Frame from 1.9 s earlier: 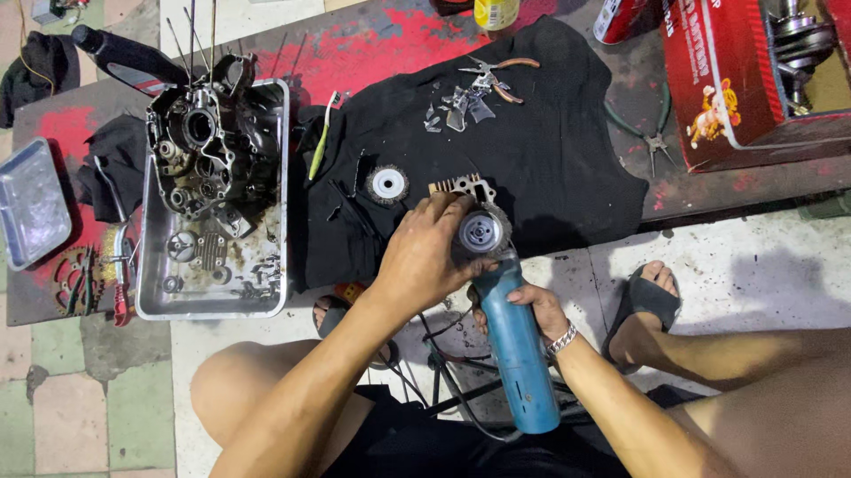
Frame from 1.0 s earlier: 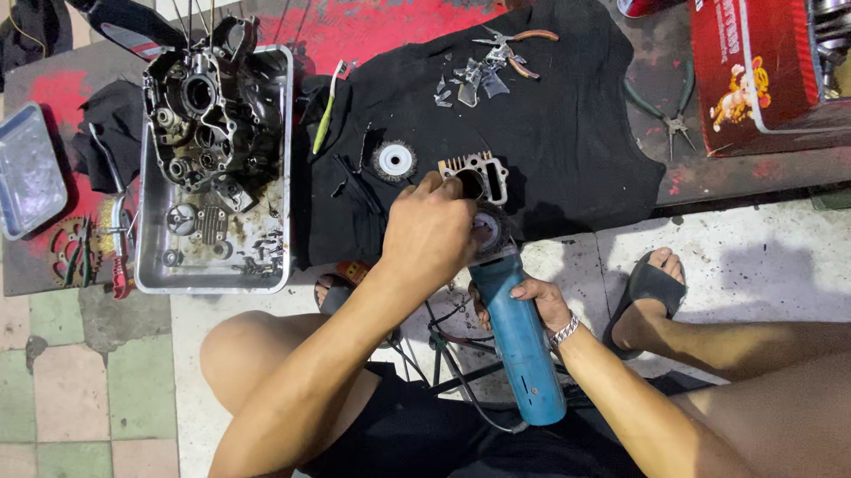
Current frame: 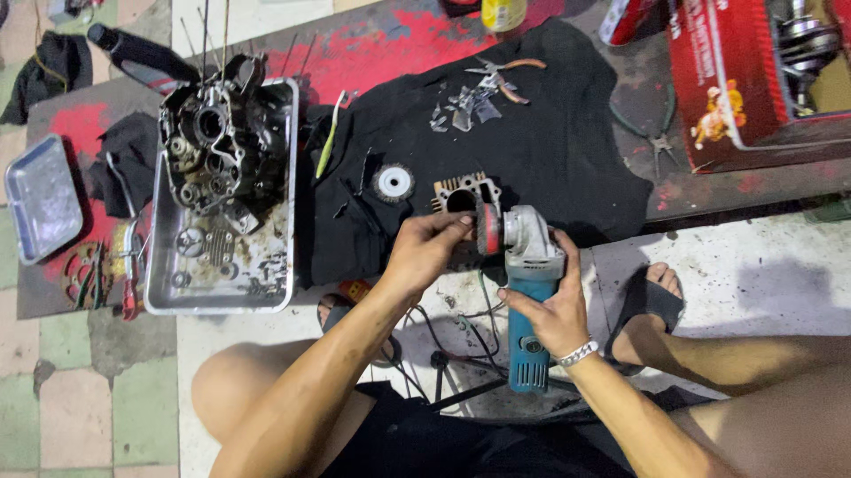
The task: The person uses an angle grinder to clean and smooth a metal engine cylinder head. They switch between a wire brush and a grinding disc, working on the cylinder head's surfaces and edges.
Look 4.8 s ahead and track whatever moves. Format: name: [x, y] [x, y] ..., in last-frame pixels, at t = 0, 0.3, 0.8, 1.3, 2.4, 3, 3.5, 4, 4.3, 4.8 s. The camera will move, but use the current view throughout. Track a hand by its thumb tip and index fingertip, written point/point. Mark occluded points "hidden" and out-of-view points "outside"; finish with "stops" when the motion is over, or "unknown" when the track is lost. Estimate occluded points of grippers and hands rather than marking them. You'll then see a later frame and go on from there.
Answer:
blue angle grinder: [531, 295] [534, 289] [547, 312] [546, 303] [540, 300] [541, 308] [540, 312] [578, 273] [579, 266] [554, 290]
red wire cup brush: [488, 228] [485, 232] [510, 230] [504, 227] [492, 238] [495, 242] [490, 246] [560, 169] [565, 159] [504, 227]
left hand: [471, 216]/[479, 220] [482, 226]/[478, 230] [499, 269]/[506, 244] [507, 241]/[482, 192] [483, 242]/[485, 227] [487, 251]/[485, 227] [501, 278]/[488, 215] [539, 397]/[568, 279] [561, 391]/[578, 303] [540, 301]/[511, 287]
right hand: [501, 295]/[552, 232] [500, 293]/[556, 235] [533, 302]/[547, 239] [532, 299]/[554, 233] [511, 303]/[560, 236] [517, 308]/[554, 239] [521, 312]/[543, 242] [592, 237]/[556, 226] [604, 235]/[558, 228] [542, 287]/[552, 268]

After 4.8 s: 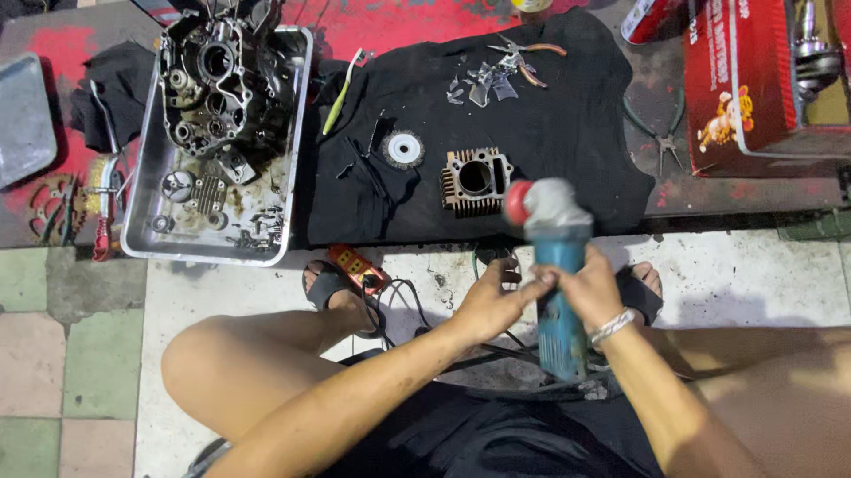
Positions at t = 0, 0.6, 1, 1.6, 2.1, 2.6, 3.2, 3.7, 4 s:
blue angle grinder: [558, 272] [517, 276] [527, 277] [528, 274] [534, 271] [531, 267] [550, 266] [557, 271] [546, 268]
red wire cup brush: [517, 203] [470, 226] [480, 227] [479, 229] [481, 228] [478, 228] [497, 227] [503, 229] [491, 229]
left hand: [550, 281]/[515, 265] [411, 239]/[405, 234] [455, 185]/[467, 152] [463, 190]/[476, 166] [465, 191]/[477, 165] [466, 190]/[479, 164] [466, 189]/[477, 163] [464, 190]/[469, 166] [466, 193]/[470, 168]
right hand: [545, 269]/[556, 251] [494, 289]/[524, 251] [505, 290]/[536, 257] [505, 290]/[536, 251] [508, 283]/[544, 254] [504, 280]/[543, 250] [522, 283]/[560, 254] [527, 284]/[561, 264] [520, 284]/[553, 251]

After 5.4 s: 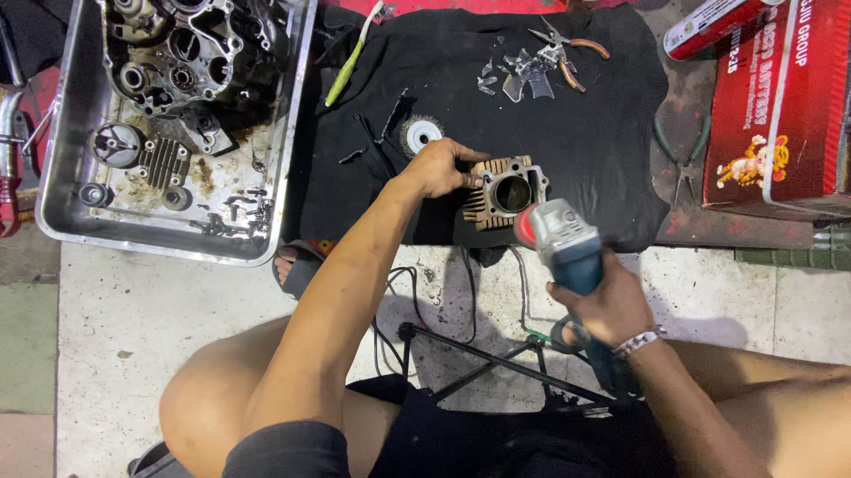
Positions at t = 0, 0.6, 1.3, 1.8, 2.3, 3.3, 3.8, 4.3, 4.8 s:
blue angle grinder: [580, 279] [562, 286] [561, 283] [564, 281] [565, 281] [574, 289] [572, 274] [570, 270] [563, 272]
red wire cup brush: [527, 226] [506, 235] [504, 235] [507, 232] [510, 232] [523, 236] [519, 228] [512, 230] [505, 232]
left hand: [481, 187]/[487, 158] [484, 186]/[491, 158] [482, 186]/[488, 156] [482, 186]/[487, 156] [481, 187]/[486, 156] [575, 306]/[549, 339] [577, 284]/[554, 288] [570, 278]/[561, 292] [567, 279]/[556, 292]
right hand: [550, 293]/[590, 261] [538, 301]/[574, 268] [538, 297]/[575, 260] [542, 296]/[579, 260] [541, 296]/[578, 263] [558, 300]/[587, 276] [566, 292]/[590, 272] [565, 294]/[590, 262] [566, 296]/[585, 263]

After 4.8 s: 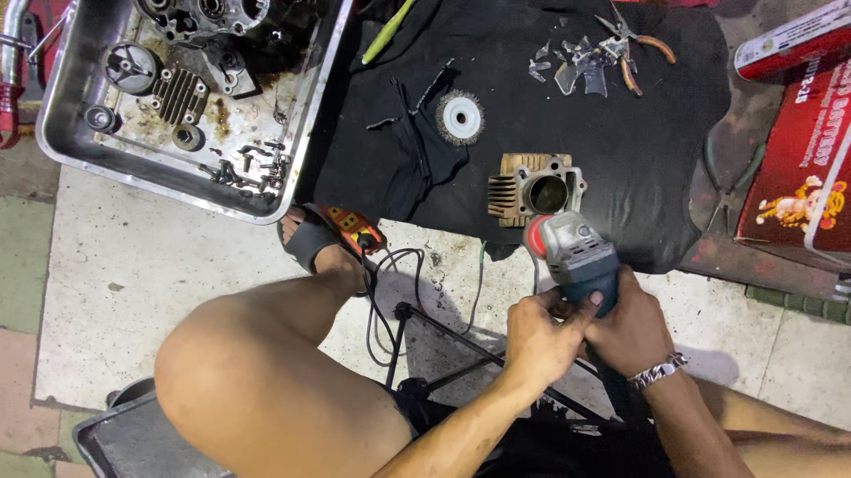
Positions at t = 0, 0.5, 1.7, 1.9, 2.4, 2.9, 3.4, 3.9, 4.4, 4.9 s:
blue angle grinder: [590, 289] [588, 295] [601, 293] [604, 286] [601, 285] [561, 283] [538, 279] [528, 256] [554, 290] [607, 286]
red wire cup brush: [536, 236] [535, 241] [542, 245] [547, 241] [545, 239] [514, 227] [502, 211] [515, 188] [528, 228] [570, 230]
left hand: [599, 301]/[580, 310] [593, 312]/[573, 315] [604, 306]/[585, 316] [610, 305]/[589, 315] [605, 299]/[588, 315] [564, 297]/[547, 292] [544, 287]/[506, 270] [532, 255]/[497, 242] [565, 296]/[541, 291] [617, 290]/[595, 287]
right hand: [586, 313]/[611, 282] [571, 316]/[606, 283] [604, 309]/[621, 282] [610, 307]/[629, 284] [601, 302]/[621, 279] [548, 300]/[571, 266] [509, 286]/[551, 272] [511, 255]/[548, 248] [546, 300]/[578, 277] [598, 294]/[632, 268]

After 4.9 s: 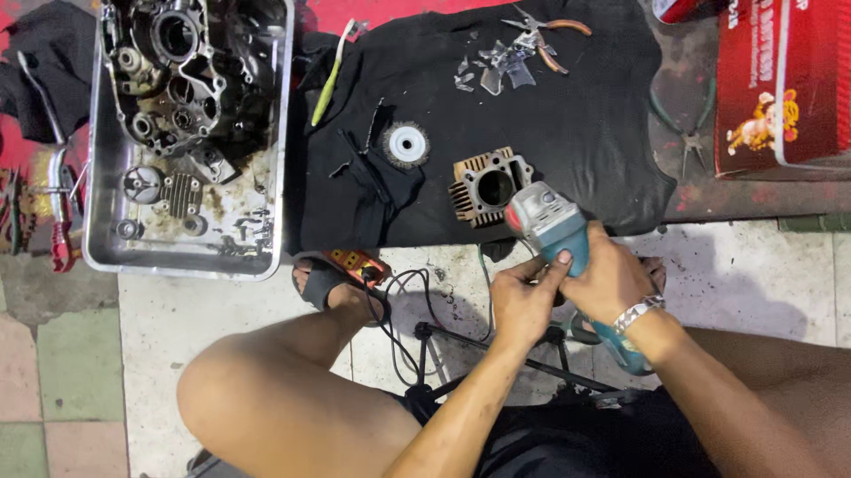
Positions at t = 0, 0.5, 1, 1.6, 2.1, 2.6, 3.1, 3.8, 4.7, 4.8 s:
blue angle grinder: [566, 255] [566, 248] [571, 250] [566, 250] [558, 254] [534, 270] [649, 254] [627, 266] [537, 261] [539, 256]
red wire cup brush: [515, 214] [512, 212] [515, 217] [508, 222] [499, 227] [472, 235] [588, 189] [568, 202] [480, 218] [483, 213]
finned metal engine cylinder: [491, 186] [491, 186] [491, 186] [491, 186] [491, 186] [491, 186] [487, 182] [470, 179] [477, 172] [477, 172]
left hand: [566, 256]/[557, 260] [563, 249]/[565, 260] [566, 254]/[568, 284] [562, 256]/[564, 273] [554, 262]/[555, 272] [530, 279]/[526, 283] [513, 195]/[477, 175] [447, 206]/[444, 199] [539, 262]/[532, 273] [539, 261]/[533, 272]
right hand: [561, 265]/[591, 231] [559, 266]/[590, 236] [565, 269]/[595, 235] [563, 269]/[590, 237] [556, 271]/[581, 247] [528, 291]/[548, 249] [615, 260]/[643, 233] [598, 275]/[641, 237] [525, 280]/[552, 241] [524, 277]/[553, 239]

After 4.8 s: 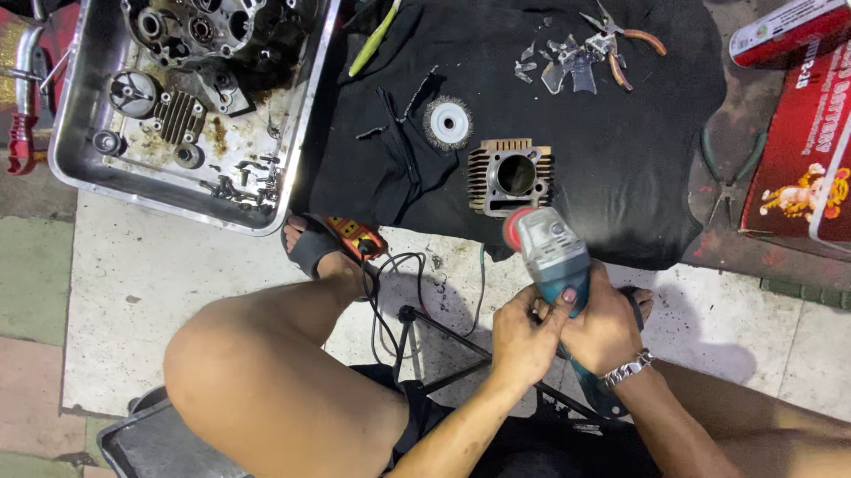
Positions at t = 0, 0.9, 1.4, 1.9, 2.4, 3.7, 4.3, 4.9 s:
blue angle grinder: [565, 287] [564, 275] [570, 270] [557, 276] [561, 278] [549, 275] [543, 276] [565, 272]
red wire cup brush: [517, 228] [506, 227] [510, 227] [501, 229] [508, 230] [496, 225] [491, 226] [512, 223]
left hand: [572, 296]/[555, 301] [569, 286]/[556, 302] [575, 280]/[557, 298] [562, 286]/[543, 306] [565, 289]/[542, 307] [551, 285]/[540, 296] [546, 283]/[534, 299] [570, 283]/[551, 300]
right hand: [544, 304]/[579, 272] [554, 295]/[583, 262] [570, 284]/[592, 259] [546, 290]/[579, 262] [542, 295]/[579, 268] [528, 291]/[568, 268] [523, 292]/[561, 267] [540, 286]/[584, 268]

